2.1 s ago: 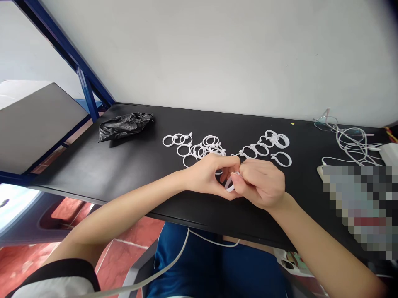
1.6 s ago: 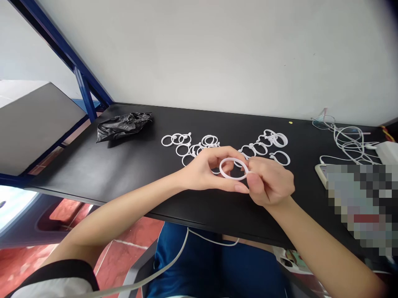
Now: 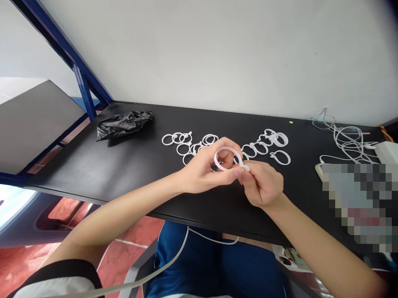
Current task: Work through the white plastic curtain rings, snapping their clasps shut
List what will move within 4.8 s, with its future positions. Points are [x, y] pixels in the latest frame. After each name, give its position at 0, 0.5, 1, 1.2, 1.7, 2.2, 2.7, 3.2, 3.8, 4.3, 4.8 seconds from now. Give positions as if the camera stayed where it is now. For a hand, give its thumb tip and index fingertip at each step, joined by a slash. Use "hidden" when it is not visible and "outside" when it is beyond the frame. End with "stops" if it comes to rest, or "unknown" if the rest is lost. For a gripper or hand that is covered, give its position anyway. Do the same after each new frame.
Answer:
white plastic curtain ring: [249, 151] [249, 151] [249, 151] [249, 151] [249, 151] [244, 152] [239, 153] [252, 140] [239, 169] stops
left hand: [250, 175]/[240, 160] [247, 177]/[242, 160] [247, 182]/[238, 164] [247, 178]/[241, 161] [227, 164]/[225, 154] [226, 161]/[224, 151] [225, 161]/[223, 149] [225, 160]/[223, 150] [248, 192]/[243, 154] [243, 179]/[246, 154] [241, 173]/[249, 155]
right hand: [241, 172]/[232, 175] [241, 171]/[234, 173] [246, 167]/[236, 169] [246, 163]/[242, 167] [243, 150]/[241, 148] [243, 162]/[236, 161] [241, 147]/[239, 153] [252, 135]/[245, 141] [231, 161]/[234, 173] [238, 159]/[238, 165] [242, 158]/[240, 161]

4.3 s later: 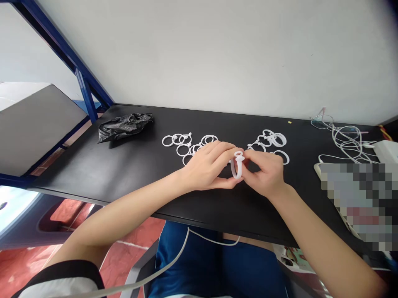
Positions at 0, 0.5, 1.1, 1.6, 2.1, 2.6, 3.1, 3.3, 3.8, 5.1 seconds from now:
white plastic curtain ring: [237, 166] [237, 165] [236, 162] [233, 159] [222, 157] [219, 157] [216, 159] [216, 159] [211, 162] [213, 161]
left hand: [242, 179]/[245, 154] [240, 173]/[248, 155] [242, 179]/[249, 155] [241, 177]/[249, 153] [242, 175]/[235, 157] [245, 177]/[232, 155] [245, 177]/[227, 159] [244, 176]/[228, 160] [239, 173]/[225, 163] [242, 177]/[222, 160]
right hand: [237, 159]/[237, 165] [241, 158]/[239, 161] [240, 158]/[241, 158] [242, 158]/[243, 157] [234, 161]/[237, 161] [233, 160]/[233, 158] [230, 165]/[230, 162] [230, 165]/[229, 162] [230, 167]/[225, 163] [232, 167]/[230, 162]

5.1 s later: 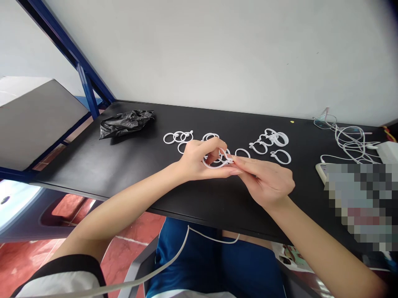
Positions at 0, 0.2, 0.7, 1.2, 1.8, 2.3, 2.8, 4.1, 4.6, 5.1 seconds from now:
white plastic curtain ring: [215, 158] [215, 158] [214, 158] [214, 158] [223, 158] [229, 163] [229, 163] [229, 163] hidden hidden
white plastic curtain ring: [242, 155] [242, 155] [242, 155] [242, 155] [242, 155] [242, 155] [243, 157] [243, 154] [238, 157] [229, 163]
left hand: [244, 175]/[224, 157] [243, 173]/[224, 158] [243, 174]/[223, 159] [243, 175]/[223, 158] [240, 171]/[229, 154] [229, 164]/[218, 152] [229, 154]/[220, 151] [216, 151]/[217, 152] [240, 170]/[236, 145] [242, 188]/[233, 157]
right hand: [233, 165]/[232, 159] [233, 164]/[233, 159] [232, 166]/[232, 159] [233, 165]/[229, 162] [262, 143]/[259, 128] [250, 155]/[236, 140] [246, 157]/[232, 152] [247, 150]/[241, 152] [240, 154]/[239, 155] [243, 164]/[233, 158]

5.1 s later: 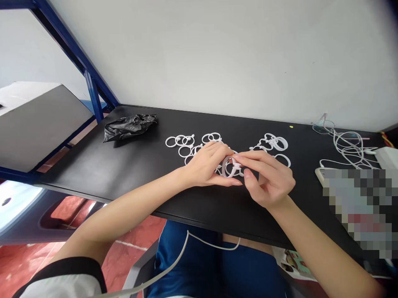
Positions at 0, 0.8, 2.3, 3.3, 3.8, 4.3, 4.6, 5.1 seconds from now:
white plastic curtain ring: [231, 166] [231, 168] [231, 176] [230, 180] [230, 181] [230, 188] [230, 188] hidden
left hand: [242, 191]/[234, 160] [242, 193]/[232, 161] [248, 205]/[239, 170] [248, 205]/[238, 174] [248, 207]/[237, 175] [245, 225]/[239, 182] [244, 227]/[238, 183] [235, 161]/[224, 148]
right hand: [243, 168]/[234, 162] [238, 168]/[237, 166] [238, 178]/[236, 175] [236, 183]/[233, 181] [235, 184]/[231, 181] [236, 191]/[231, 188] [237, 193]/[230, 189] [254, 145]/[253, 141]

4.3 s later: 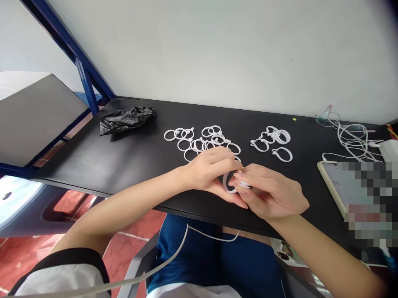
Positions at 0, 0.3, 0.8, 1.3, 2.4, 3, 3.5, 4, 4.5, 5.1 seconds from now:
white plastic curtain ring: [261, 145] [261, 145] [260, 146] [259, 147] [246, 146] [239, 159] [240, 163] stops
left hand: [247, 219]/[240, 176] [245, 221]/[240, 177] [236, 155]/[225, 141] [235, 161]/[221, 145] [243, 171]/[243, 144] [250, 178]/[251, 151] [252, 181]/[252, 155] [248, 174]/[255, 153] [250, 181]/[252, 157] [248, 180]/[256, 153]
right hand: [238, 185]/[233, 182] [238, 187]/[232, 183] [257, 138]/[255, 134] [257, 150]/[248, 142] [255, 140]/[263, 136] [243, 161]/[252, 150] [242, 165]/[252, 160] [242, 166]/[252, 161] [242, 167]/[254, 163] [243, 168]/[256, 161]

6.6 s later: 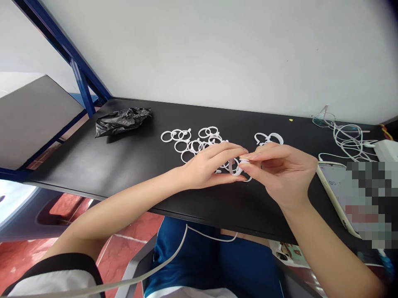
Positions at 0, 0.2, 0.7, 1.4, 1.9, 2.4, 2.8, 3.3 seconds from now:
white plastic curtain ring: [236, 165] [237, 164] [237, 160] [227, 167] [220, 173] [219, 177] [220, 176] hidden
left hand: [246, 183]/[251, 157] [243, 179]/[252, 155] [240, 171]/[253, 151] [242, 182]/[246, 157] [239, 184]/[236, 169] [237, 188]/[235, 174] [238, 186]/[236, 171] [239, 172]/[238, 150]
right hand: [239, 166]/[248, 161] [241, 164]/[250, 160] [240, 163]/[249, 155] [240, 169]/[245, 164] [231, 180]/[237, 177] [230, 183]/[237, 180] [231, 183]/[236, 179] [244, 166]/[245, 162]

